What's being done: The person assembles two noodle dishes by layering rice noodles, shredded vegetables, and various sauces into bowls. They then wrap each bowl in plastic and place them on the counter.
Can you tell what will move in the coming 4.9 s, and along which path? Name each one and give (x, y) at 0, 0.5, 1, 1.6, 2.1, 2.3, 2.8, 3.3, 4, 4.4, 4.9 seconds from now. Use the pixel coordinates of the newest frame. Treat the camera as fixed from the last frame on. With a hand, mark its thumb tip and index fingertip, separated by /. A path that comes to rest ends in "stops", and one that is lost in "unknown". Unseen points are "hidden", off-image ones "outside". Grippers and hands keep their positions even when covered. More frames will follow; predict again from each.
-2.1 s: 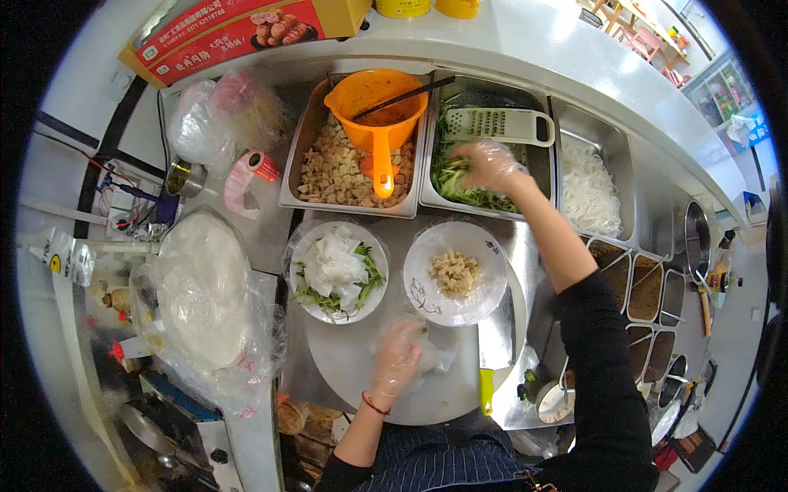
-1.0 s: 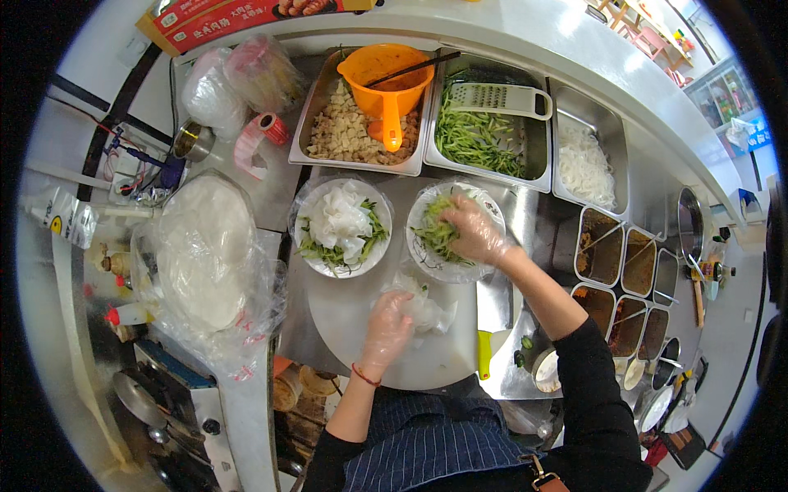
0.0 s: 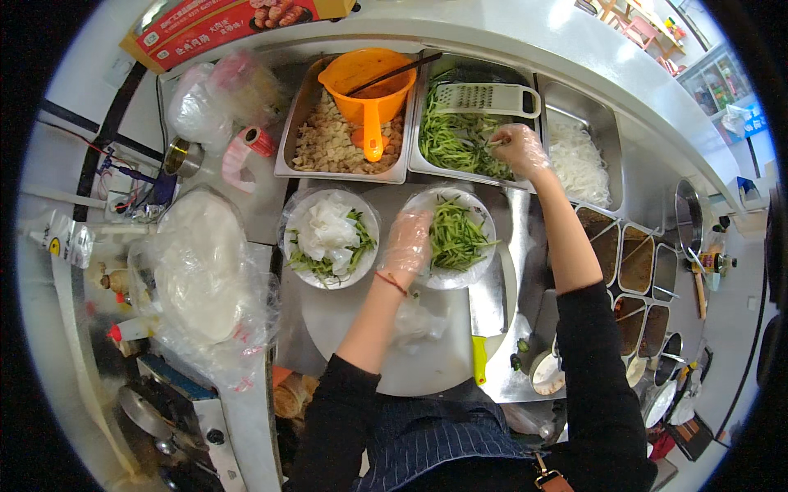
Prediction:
pile of cut rice noodles: (419, 322) (419, 322) (419, 322) (405, 330) (424, 320) (439, 339) (452, 254) (437, 225) (447, 223) (445, 223) (446, 235)
left hand: (420, 231)/(430, 215) (392, 267)/(397, 240) (346, 324)/(345, 301) (380, 346)/(382, 327) (375, 334)/(374, 310) (368, 340)/(369, 317) (373, 337)/(374, 318) (417, 319)/(418, 301) (465, 250)/(468, 233) (458, 243)/(456, 215) (340, 230)/(331, 210)
right hand: (496, 153)/(495, 143) (484, 243)/(483, 227) (436, 277)/(429, 257) (410, 339)/(406, 324) (397, 348)/(399, 319) (434, 345)/(430, 332) (468, 256)/(467, 234) (440, 241)/(432, 213) (493, 261)/(496, 247) (481, 238)/(476, 233) (506, 242)/(502, 235)

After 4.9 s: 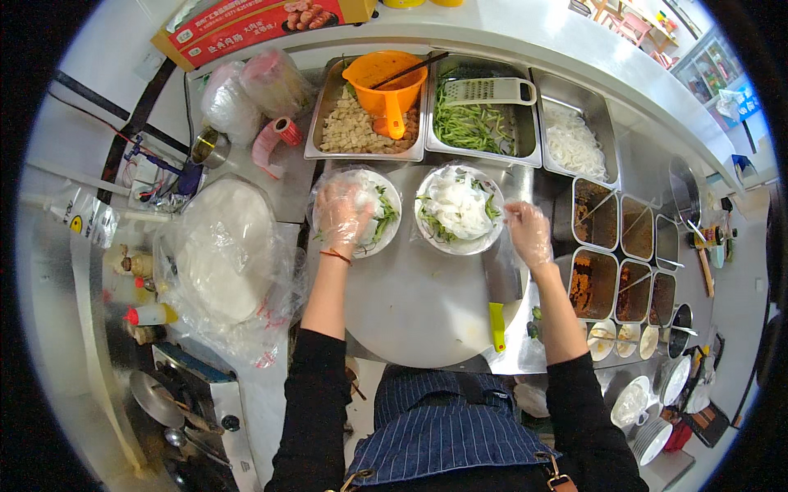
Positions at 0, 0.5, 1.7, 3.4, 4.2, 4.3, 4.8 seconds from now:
cleaver with green handle: (501, 284) (501, 284) (507, 281) (390, 321) (408, 301) (449, 301) (488, 310)
piece of rice noodle sheet: hidden hidden (208, 345) (404, 319) (404, 319) (408, 318) (376, 256)
left hand: (365, 205)/(357, 187) (314, 230)/(304, 216) (216, 344)/(207, 338) (383, 338)/(382, 332) (397, 338)/(380, 315) (414, 333)/(400, 301) (392, 265)/(390, 258)
right hand: (514, 212)/(511, 207) (521, 250)/(519, 244) (501, 311)/(519, 292) (422, 351)/(420, 327) (428, 333)/(433, 313) (463, 331)/(472, 314) (492, 336)/(503, 327)

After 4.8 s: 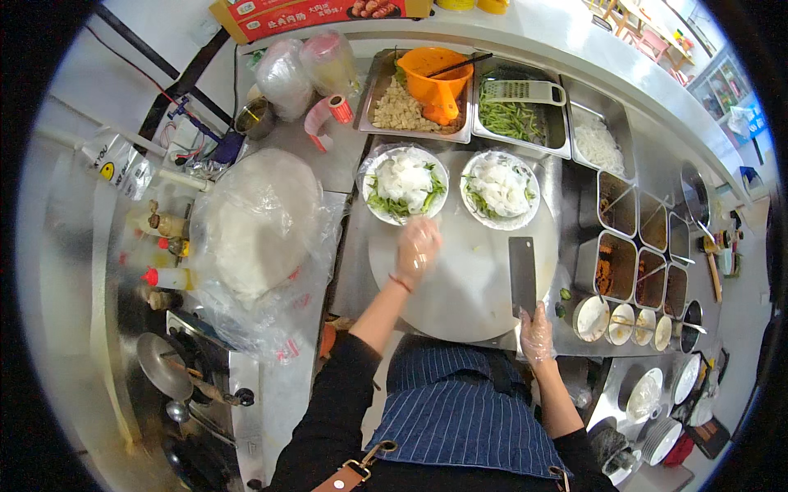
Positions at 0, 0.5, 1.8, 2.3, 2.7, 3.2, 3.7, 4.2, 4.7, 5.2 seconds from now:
white patterned bowl lined with plastic: (500, 189) (500, 189) (500, 189) (500, 189) (500, 189) (500, 189) (500, 189) (500, 189) (500, 189) (481, 190)
cleaver with green handle: (523, 284) (517, 282) (492, 294) (458, 288) (441, 277) (520, 283) (506, 280) (486, 276) (499, 271) (499, 271)
piece of rice noodle sheet: (421, 228) (407, 182) hidden hidden hidden hidden hidden hidden hidden hidden
small piece of rice noodle sheet: hidden hidden (375, 292) (444, 285) (453, 268) (452, 267) (489, 192) hidden hidden hidden
left hand: (435, 237)/(434, 230) (389, 177)/(374, 160) (380, 302)/(370, 289) (439, 300)/(430, 281) (427, 303)/(427, 294) (459, 288)/(463, 268) (495, 210)/(496, 202) (506, 190)/(506, 178) (453, 222)/(452, 212) (465, 235)/(463, 217)
right hand: (524, 313)/(533, 305) (523, 313)/(531, 304) (507, 319)/(511, 307) (479, 324)/(481, 304) (465, 317)/(466, 296) (527, 317)/(533, 303) (515, 314)/(519, 299) (495, 305)/(504, 293) (610, 265)/(608, 265) (621, 182)/(619, 185)

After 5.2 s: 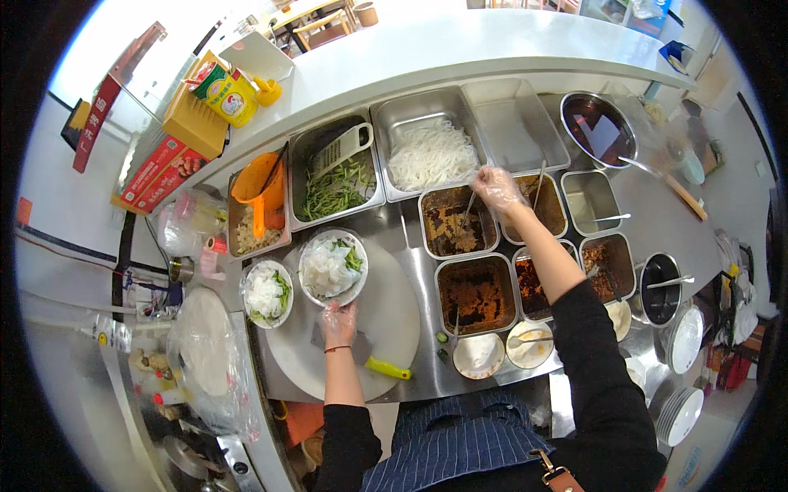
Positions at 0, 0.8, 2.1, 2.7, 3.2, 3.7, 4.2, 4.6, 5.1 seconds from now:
white patterned bowl lined with plastic: (332, 267) (342, 271) (382, 279) (388, 282) (393, 279) (388, 280) (390, 280) (391, 281) (396, 279)
metal ladle for dark sauce: (473, 199) (462, 238) (459, 228) (472, 215) (451, 225) (457, 235) (473, 221) (469, 233) (430, 243)
left hand: (345, 306)/(341, 290) (347, 300)/(344, 286) (370, 323)/(372, 297) (374, 322)/(377, 301) (378, 318)/(383, 301) (372, 321)/(376, 302) (375, 320)/(381, 304) (376, 315)/(383, 305) (386, 318)/(389, 296)
right hand: (469, 183)/(474, 186) (474, 244)/(473, 242) (463, 228)/(462, 225) (476, 202)/(478, 206) (459, 228)/(456, 222) (466, 247)/(462, 244) (486, 225)/(483, 221) (474, 231)/(477, 235) (458, 229)/(456, 234)

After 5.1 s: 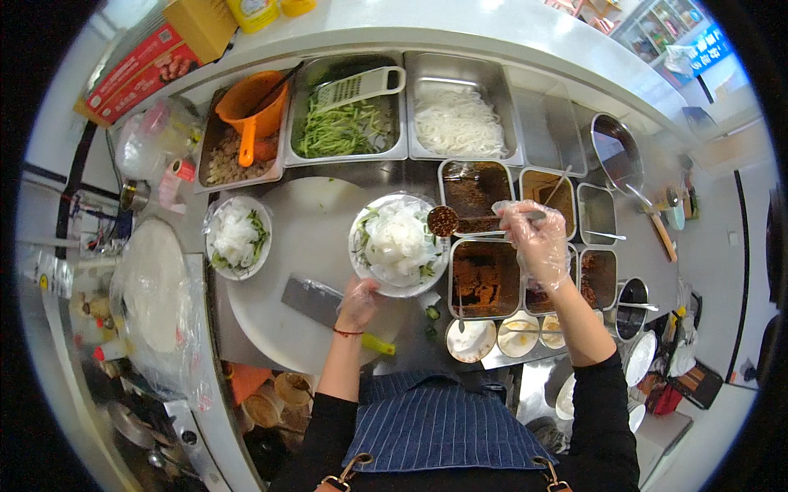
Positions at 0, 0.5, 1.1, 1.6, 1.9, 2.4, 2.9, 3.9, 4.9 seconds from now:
white patterned bowl lined with plastic: (399, 245) (398, 243) (395, 240) (396, 241) (383, 239) (436, 228) (462, 226) (485, 231) (480, 226)
metal ladle for dark sauce: (474, 220) (424, 250) (498, 220) (439, 225) (494, 203) (488, 166) stops
metal ladle for sesame sauce: (554, 191) (554, 191) (554, 191) (554, 191) (552, 191) (549, 192) (555, 201) (596, 215) (556, 224)
left hand: (377, 285)/(381, 260) (376, 282)/(375, 258) (371, 280)/(379, 261) (372, 279)/(379, 260) (355, 281)/(359, 257) (387, 270)/(401, 241) (425, 258)/(433, 232) (441, 257)/(454, 250) (428, 252)/(437, 247)
right hand: (506, 213)/(501, 218) (469, 294)/(451, 284) (510, 216)/(507, 214) (485, 231)/(476, 234) (525, 194)/(518, 201) (558, 162)/(565, 167) (562, 223)/(558, 219) (637, 220)/(627, 224) (579, 223)/(571, 225)

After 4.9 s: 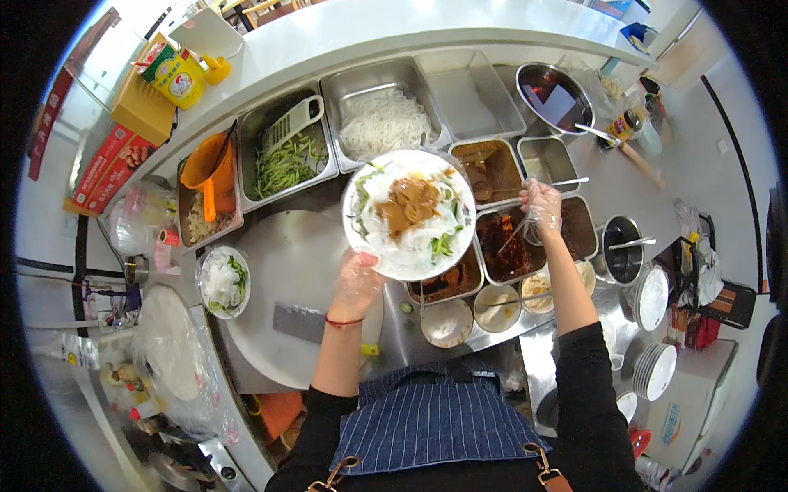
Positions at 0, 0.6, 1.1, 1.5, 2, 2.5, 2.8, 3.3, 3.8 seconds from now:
white patterned bowl lined with plastic: (409, 214) (334, 269) (348, 292) (351, 293) (364, 298) (374, 294) (374, 292) (371, 292) (367, 291)
metal ladle for chili oil: (421, 295) (445, 259) (447, 278) (455, 281) (464, 268) (383, 300) (388, 311) (473, 272) (469, 284)
left hand: (366, 251)/(374, 244) (308, 319)/(315, 290) (314, 334)/(325, 318) (322, 334)/(334, 315) (344, 340)/(350, 311) (356, 333)/(360, 307) (355, 331)/(361, 305) (350, 335)/(355, 302) (348, 334)/(352, 305)
right hand: (528, 179)/(523, 184) (455, 248)/(457, 251) (458, 282)/(455, 274) (464, 281)/(463, 280) (507, 252)/(499, 255) (452, 337)/(426, 329) (455, 354)/(427, 349) (502, 277)/(492, 269) (496, 296)/(486, 288)

